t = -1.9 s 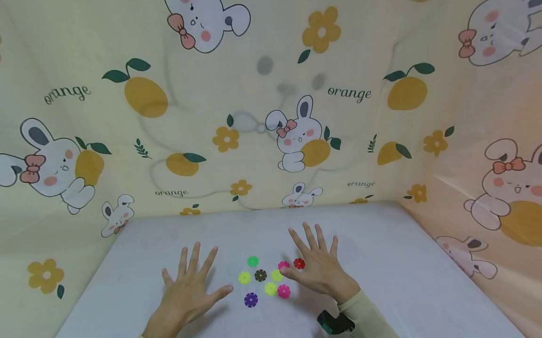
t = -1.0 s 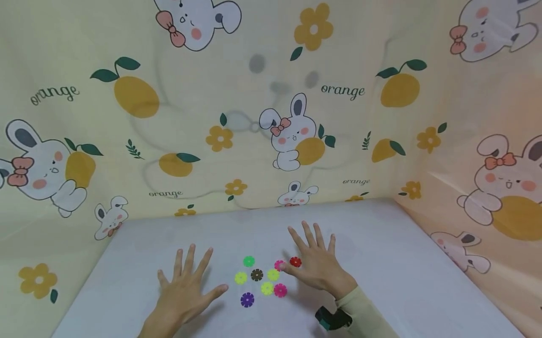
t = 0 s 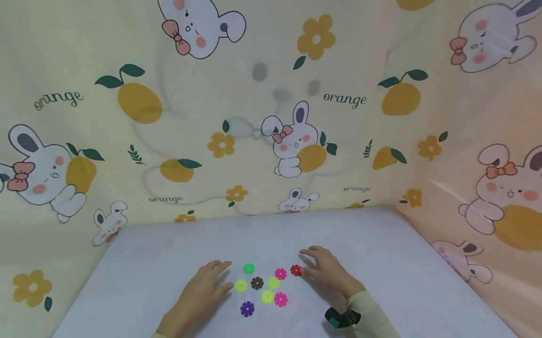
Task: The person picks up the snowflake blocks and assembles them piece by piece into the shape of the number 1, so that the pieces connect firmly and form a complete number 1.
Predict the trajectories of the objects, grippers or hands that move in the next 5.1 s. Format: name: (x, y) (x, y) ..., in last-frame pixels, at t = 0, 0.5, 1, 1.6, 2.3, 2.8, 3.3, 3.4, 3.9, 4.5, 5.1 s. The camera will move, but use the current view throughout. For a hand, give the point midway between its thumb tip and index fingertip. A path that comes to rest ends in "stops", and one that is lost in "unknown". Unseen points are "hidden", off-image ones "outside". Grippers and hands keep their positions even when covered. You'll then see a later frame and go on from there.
yellow snowflake block: (240, 286) (240, 286) (239, 287) (231, 281) (227, 273) (236, 271) (242, 270) (244, 271) (246, 273) (249, 276) (251, 279)
red snowflake block: (296, 270) (296, 270) (297, 271) (296, 269) (293, 260) (287, 252) (277, 256) (276, 257) (266, 266) (263, 271) (262, 273)
left hand: (237, 274) (246, 286) (246, 287) (237, 280) (235, 269) (244, 267) (249, 266) (250, 267) (253, 269) (257, 270) (260, 275)
right hand: (305, 262) (302, 268) (301, 270) (300, 269) (295, 261) (289, 250) (279, 254) (278, 255) (267, 264) (266, 269) (262, 276)

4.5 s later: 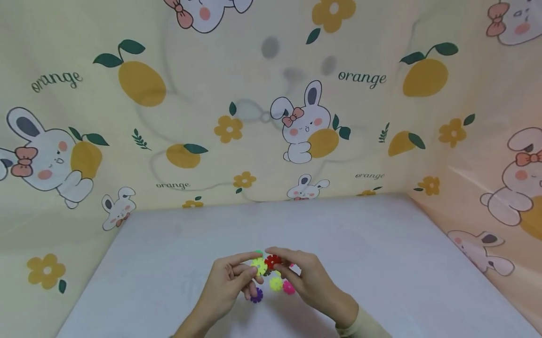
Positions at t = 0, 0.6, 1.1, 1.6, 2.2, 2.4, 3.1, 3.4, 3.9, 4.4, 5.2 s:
yellow snowflake block: (258, 267) (260, 270) (261, 269) (259, 267) (260, 269) (257, 273) (251, 273) (241, 267) (236, 264) (238, 264) (240, 267)
red snowflake block: (273, 263) (272, 265) (272, 266) (269, 266) (269, 268) (266, 270) (261, 271) (253, 265) (248, 262) (249, 263) (250, 267)
left hand: (266, 261) (269, 266) (269, 264) (267, 256) (275, 263) (276, 267) (273, 271) (266, 265) stops
right hand: (275, 260) (272, 267) (269, 265) (272, 262) (274, 264) (272, 265) (273, 264) (285, 252) (291, 257) (293, 260) (296, 261)

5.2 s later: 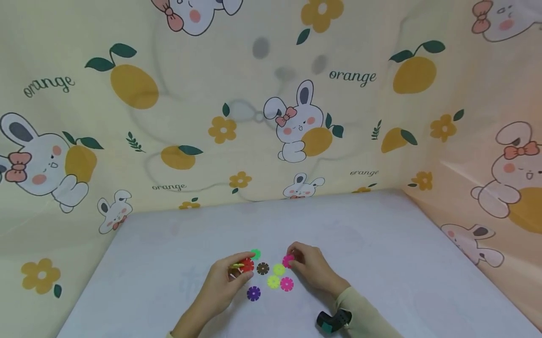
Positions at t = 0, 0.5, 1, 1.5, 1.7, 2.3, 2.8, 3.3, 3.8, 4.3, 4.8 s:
yellow snowflake block: (236, 267) (231, 263) (236, 266) (239, 267) (239, 269) (240, 269) (241, 269) (243, 271) (239, 269) (244, 277) (242, 279)
pink snowflake block: (288, 261) (280, 251) (267, 263) (264, 265) (264, 265) (263, 266) stops
left hand: (260, 263) (257, 262) (263, 266) (265, 266) (266, 267) (265, 266) (264, 267) (266, 267) (265, 264) (269, 263) (270, 270)
right hand: (292, 259) (282, 248) (272, 258) (270, 261) (270, 261) (269, 262) (271, 267) (271, 266) (269, 260) (272, 258) (269, 263)

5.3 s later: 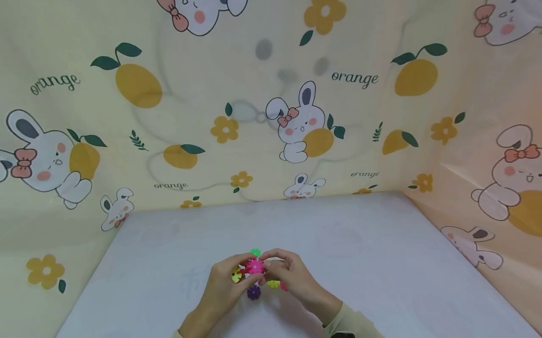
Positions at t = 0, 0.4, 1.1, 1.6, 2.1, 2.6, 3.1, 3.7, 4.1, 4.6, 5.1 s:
yellow snowflake block: (236, 275) (225, 268) (222, 266) (224, 267) (226, 268) (227, 270) stops
red snowflake block: (244, 270) (234, 262) (231, 260) (233, 262) (234, 263) (236, 265) stops
pink snowflake block: (256, 268) (243, 257) (240, 255) (242, 257) (243, 259) (246, 260) (248, 261) stops
purple snowflake block: (253, 292) (253, 292) (253, 292) (253, 292) (255, 298) (256, 300) (259, 284) (263, 264) (265, 258) stops
left hand: (264, 266) (254, 255) (251, 254) (253, 256) (255, 258) (256, 259) (257, 260) (259, 262) stops
right hand: (265, 261) (268, 257) (260, 281) (257, 292) (257, 298) (258, 300) (262, 284) (266, 260) (268, 256) stops

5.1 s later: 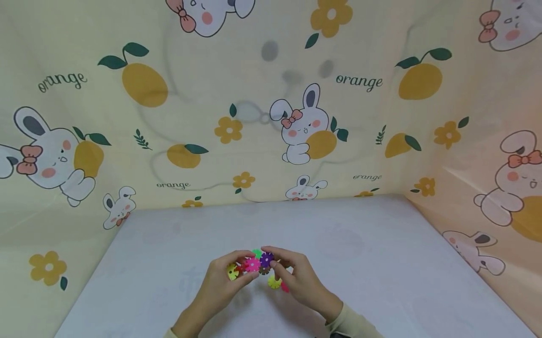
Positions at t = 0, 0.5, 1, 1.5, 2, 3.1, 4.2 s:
purple snowflake block: (266, 259) (267, 259) (265, 262) (264, 265) (264, 265) (264, 265) (261, 271)
right hand: (270, 255) (270, 256) (268, 260) (266, 263) (268, 258) (269, 261) (267, 268)

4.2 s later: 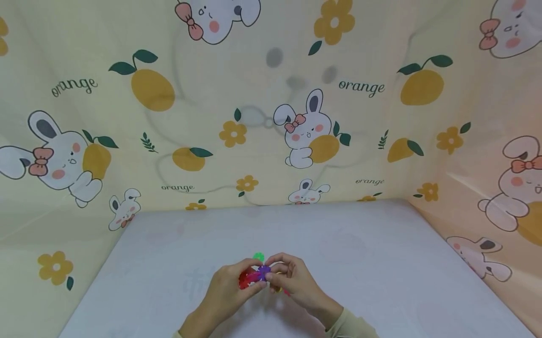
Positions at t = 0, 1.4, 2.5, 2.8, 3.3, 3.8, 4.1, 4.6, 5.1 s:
yellow snowflake block: hidden (283, 272) (285, 267) (283, 257) (281, 258) (276, 261) (274, 264) (273, 265) (270, 266)
right hand: (270, 270) (286, 261) (288, 262) (286, 254) (284, 254) (280, 258) (277, 261) (277, 263) (274, 264)

